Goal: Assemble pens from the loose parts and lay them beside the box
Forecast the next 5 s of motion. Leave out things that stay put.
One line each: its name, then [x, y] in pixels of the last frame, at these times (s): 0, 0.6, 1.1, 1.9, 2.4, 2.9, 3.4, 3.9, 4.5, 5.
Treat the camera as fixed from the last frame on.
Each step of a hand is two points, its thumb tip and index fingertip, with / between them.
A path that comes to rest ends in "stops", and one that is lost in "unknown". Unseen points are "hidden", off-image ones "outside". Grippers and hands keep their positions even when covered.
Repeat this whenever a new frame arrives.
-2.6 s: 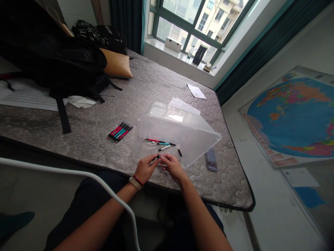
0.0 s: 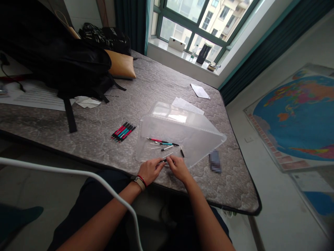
white pen with black grip: [163, 161] [163, 162] [163, 161] [160, 162] [111, 167] [111, 127] [117, 128] stops
left hand: [165, 164]/[165, 162] [165, 164]/[165, 161] [165, 162]/[167, 162] [164, 164]/[167, 161] [110, 182]/[116, 175] [109, 139]/[111, 134] [111, 135]/[117, 126] [112, 135]/[116, 126] [111, 135]/[113, 129] [104, 133]/[101, 124]
right hand: [167, 158]/[170, 166] [167, 157]/[170, 165] [170, 154]/[167, 159] [170, 164]/[173, 158] stops

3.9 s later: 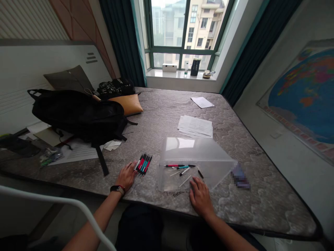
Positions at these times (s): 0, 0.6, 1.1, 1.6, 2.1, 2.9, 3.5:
white pen barrel with black end: [184, 172] [184, 172] [184, 172] [184, 172] [179, 177] [170, 186] [173, 188]
left hand: [135, 171]/[136, 162] [134, 171]/[135, 165] [129, 173]/[125, 165] [182, 195]/[183, 190] [185, 176]/[183, 174] [171, 194]/[171, 191] [174, 194]/[173, 192]
right hand: [192, 190]/[190, 181] [193, 191]/[190, 181] [192, 191]/[191, 182] [192, 191]/[192, 181] [192, 191]/[192, 181] [192, 191]/[192, 182] [194, 176]/[191, 173]

